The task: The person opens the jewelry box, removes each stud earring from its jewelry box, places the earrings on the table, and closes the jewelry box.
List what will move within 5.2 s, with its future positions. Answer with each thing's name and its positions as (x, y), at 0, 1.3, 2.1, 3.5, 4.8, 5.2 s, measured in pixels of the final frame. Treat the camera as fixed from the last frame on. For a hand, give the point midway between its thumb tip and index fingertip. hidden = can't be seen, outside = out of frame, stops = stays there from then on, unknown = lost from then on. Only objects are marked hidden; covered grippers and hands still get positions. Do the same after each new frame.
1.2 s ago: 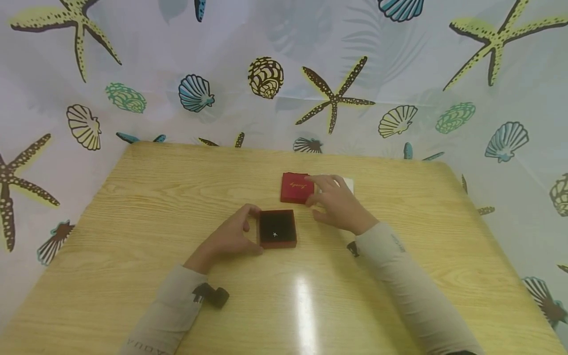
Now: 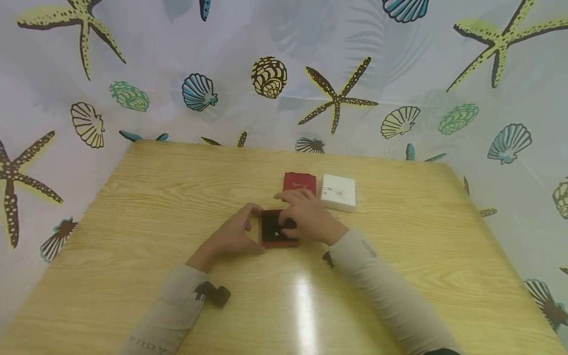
small silver stud earring: (277, 234) (277, 234) hidden (301, 221) hidden hidden
right hand: (285, 226) (280, 232) (282, 231) (304, 219) (332, 216) (330, 216)

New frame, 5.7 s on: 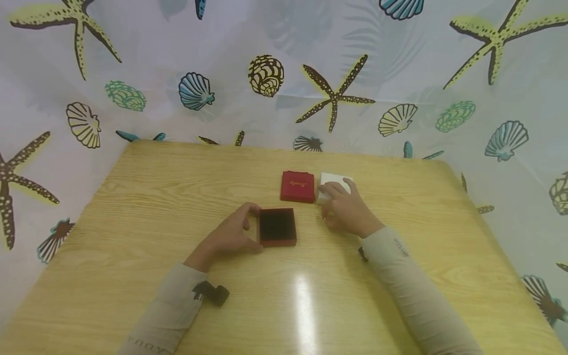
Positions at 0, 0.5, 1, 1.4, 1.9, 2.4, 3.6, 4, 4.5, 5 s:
red jewelry box lid with gold lettering: (298, 185) (298, 185) (297, 186) (296, 187) (296, 187) (290, 190) (276, 223) stops
right hand: (326, 216) (318, 202) (296, 183) (288, 186) (289, 187) (282, 191) (267, 223) (268, 224) (269, 226) (282, 225)

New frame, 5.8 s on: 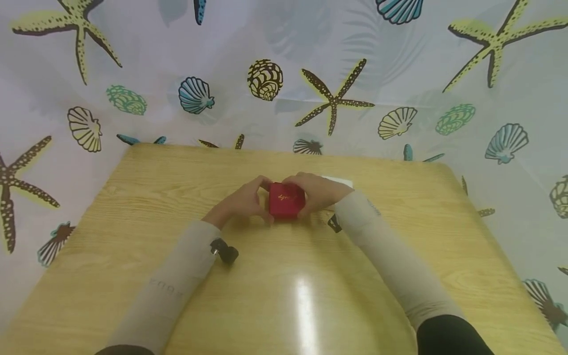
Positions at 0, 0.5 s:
red jewelry box lid with gold lettering: (287, 198) (290, 187)
red jewelry box base with black insert: (287, 208) (290, 195)
left hand: (276, 202) (280, 191)
right hand: (291, 201) (295, 189)

